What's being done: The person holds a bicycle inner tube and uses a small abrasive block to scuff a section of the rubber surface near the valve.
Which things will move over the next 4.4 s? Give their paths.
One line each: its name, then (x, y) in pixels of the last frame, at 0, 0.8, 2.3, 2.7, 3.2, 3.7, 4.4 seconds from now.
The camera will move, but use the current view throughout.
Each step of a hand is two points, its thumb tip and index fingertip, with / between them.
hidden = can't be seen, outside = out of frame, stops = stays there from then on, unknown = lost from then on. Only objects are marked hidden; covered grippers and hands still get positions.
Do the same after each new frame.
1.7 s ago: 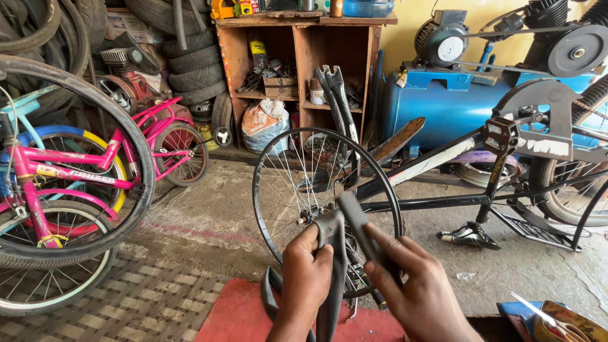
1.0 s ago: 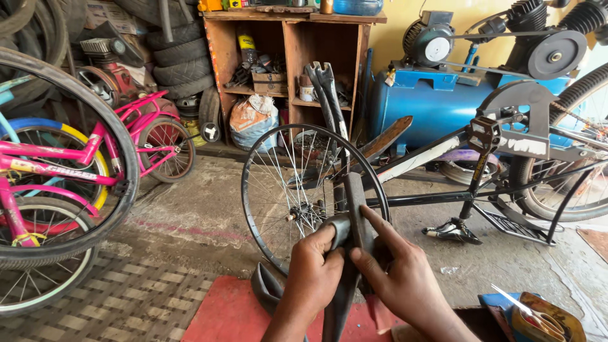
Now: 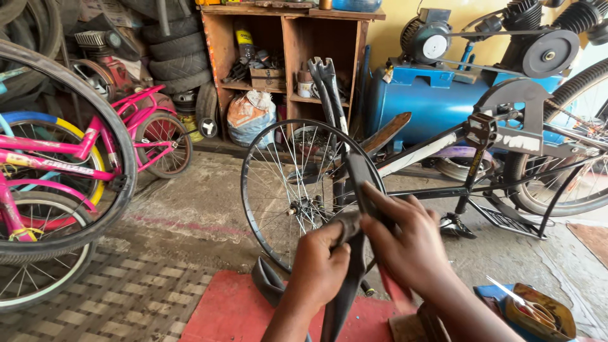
long abrasive block with red end: (374, 223) (364, 227) (385, 231) (372, 202) (384, 220) (375, 236) (374, 218)
left hand: (347, 243)/(359, 229) (349, 239)/(356, 226) (350, 244)/(364, 225) (350, 250)/(366, 235) (345, 248)/(362, 226) (338, 239)/(348, 210) (348, 249)/(360, 231)
right hand: (368, 229)/(367, 189) (359, 231)/(359, 192) (381, 242)/(384, 204) (366, 212)/(369, 174) (376, 227)/(376, 193) (372, 245)/(374, 207) (370, 220)/(372, 187)

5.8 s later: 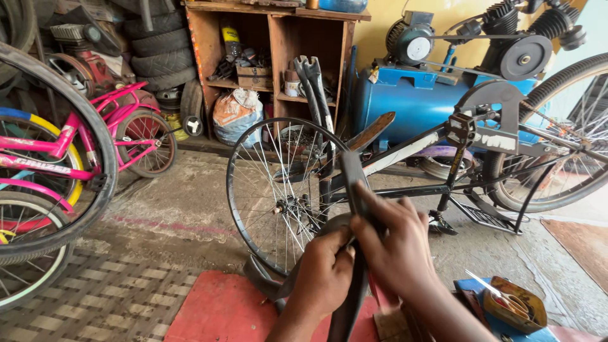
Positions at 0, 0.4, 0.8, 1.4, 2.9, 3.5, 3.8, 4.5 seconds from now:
black rubber inner tube: (350, 242) (350, 245) (349, 245) (387, 250) (334, 236) (321, 234) (323, 232) (331, 255)
long abrasive block with red end: (364, 220) (368, 241) (394, 226) (413, 224) (374, 247) (375, 246) (357, 239) (345, 243)
left hand: (349, 246)/(360, 234) (348, 253)/(364, 237) (339, 253)/(345, 236) (390, 283)/(392, 243) (331, 241)/(332, 225) (318, 235)/(320, 223) (318, 233)/(322, 228) (341, 245)/(346, 236)
right hand: (359, 226)/(362, 186) (369, 253)/(367, 214) (392, 218)/(391, 189) (424, 213)/(403, 214) (382, 236)/(369, 216) (389, 230)/(363, 213) (356, 257)/(359, 217) (348, 257)/(347, 235)

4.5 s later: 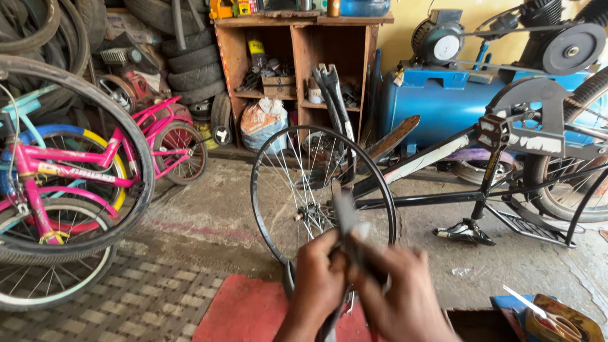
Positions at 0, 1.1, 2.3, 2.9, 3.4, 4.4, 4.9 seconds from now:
black rubber inner tube: (340, 258) (366, 255) (371, 248) (364, 248) (367, 250) (353, 244) (362, 248)
long abrasive block with red end: (353, 247) (382, 222) (409, 251) (395, 246) (394, 249) (386, 250) (406, 245)
left hand: (350, 248)/(356, 240) (357, 261)/(373, 245) (369, 255)/(364, 228) (363, 256)/(352, 223) (364, 258)/(360, 230) (351, 256)/(362, 233) (362, 259)/(368, 234)
right hand: (356, 261)/(355, 239) (376, 222)/(383, 192) (408, 260)/(410, 221) (395, 257)/(395, 217) (393, 261)/(393, 222) (385, 260)/(384, 228) (406, 232)/(405, 204)

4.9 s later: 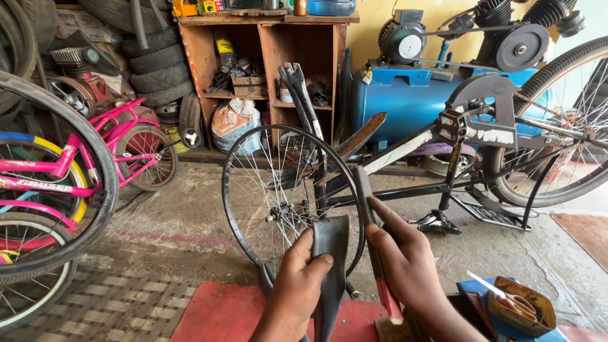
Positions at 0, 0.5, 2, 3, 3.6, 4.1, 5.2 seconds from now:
long abrasive block with red end: (374, 239) (354, 250) (368, 237) (359, 230) (354, 241) (381, 227) (344, 252)
left hand: (332, 256)/(338, 231) (330, 258)/(342, 244) (335, 264)/(348, 238) (333, 268)/(337, 239) (325, 256)/(329, 232) (340, 260)/(338, 228) (321, 258)/(332, 245)
right hand: (373, 227)/(372, 199) (357, 272)/(355, 232) (364, 246)/(365, 211) (357, 231)/(361, 199) (351, 258)/(354, 220) (381, 213)/(373, 191) (341, 265)/(344, 219)

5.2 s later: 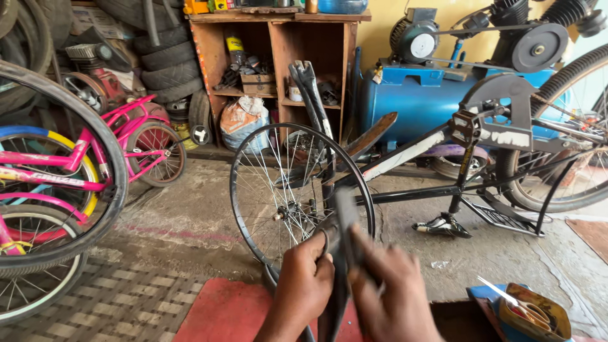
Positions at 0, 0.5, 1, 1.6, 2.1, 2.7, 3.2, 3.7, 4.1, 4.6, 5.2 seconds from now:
black rubber inner tube: (333, 243) (334, 242) (333, 249) (345, 251) (352, 255) (347, 247) (354, 251) (346, 243) (351, 255) (354, 253) (358, 250)
long abrasive block with red end: (355, 252) (368, 246) (352, 256) (363, 238) (368, 224) (373, 237) (369, 231) (390, 243) (365, 243) (371, 237) (378, 233)
left hand: (330, 257)/(342, 244) (328, 254)/(338, 235) (329, 256)/(338, 241) (337, 262)/(350, 240) (347, 267)/(361, 245) (336, 260)/(342, 244) (347, 269)/(355, 241) (339, 257)/(346, 234) (343, 272)/(352, 238) (345, 269)/(354, 235) (343, 264)/(353, 232)
right hand: (353, 264)/(356, 218) (368, 255)/(374, 212) (352, 272)/(357, 224) (360, 252)/(365, 210) (368, 237)/(372, 195) (372, 245)/(374, 200) (370, 232)/(371, 191) (389, 250)/(388, 206) (369, 247)/(366, 206) (371, 236)/(373, 199) (377, 239)/(378, 202)

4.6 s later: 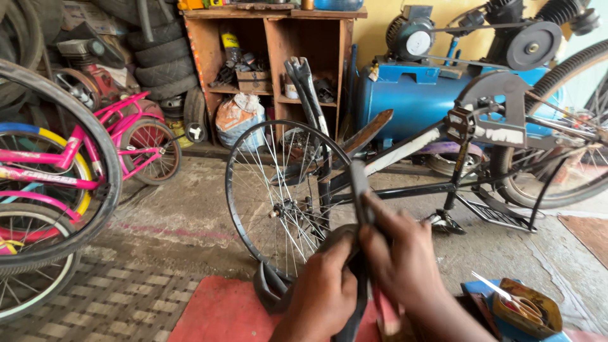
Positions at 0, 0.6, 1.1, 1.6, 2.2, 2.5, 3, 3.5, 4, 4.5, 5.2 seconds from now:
black rubber inner tube: (351, 249) (356, 247) (356, 242) (349, 241) (357, 255) (360, 254) (345, 241) (330, 237) stops
long abrasive block with red end: (369, 233) (376, 230) (386, 232) (390, 228) (380, 226) (381, 234) (395, 228) (393, 242) (385, 220) (378, 243) (371, 238)
left hand: (343, 265)/(352, 231) (341, 260)/(351, 228) (343, 257)/(350, 228) (335, 259)/(348, 227) (344, 272)/(364, 242) (356, 274)/(377, 252) (342, 255)/(341, 234) (333, 247)/(333, 233) (329, 247)/(338, 229) (323, 246)/(337, 227) (323, 244)/(335, 222)
right hand: (369, 232)/(371, 195) (375, 235)/(376, 198) (385, 236)/(387, 198) (392, 225)/(396, 188) (379, 226)/(382, 188) (381, 229)/(383, 194) (408, 225)/(394, 208) (404, 228)/(380, 215) (370, 246)/(380, 217) (380, 249)/(380, 201) (373, 246)/(368, 195)

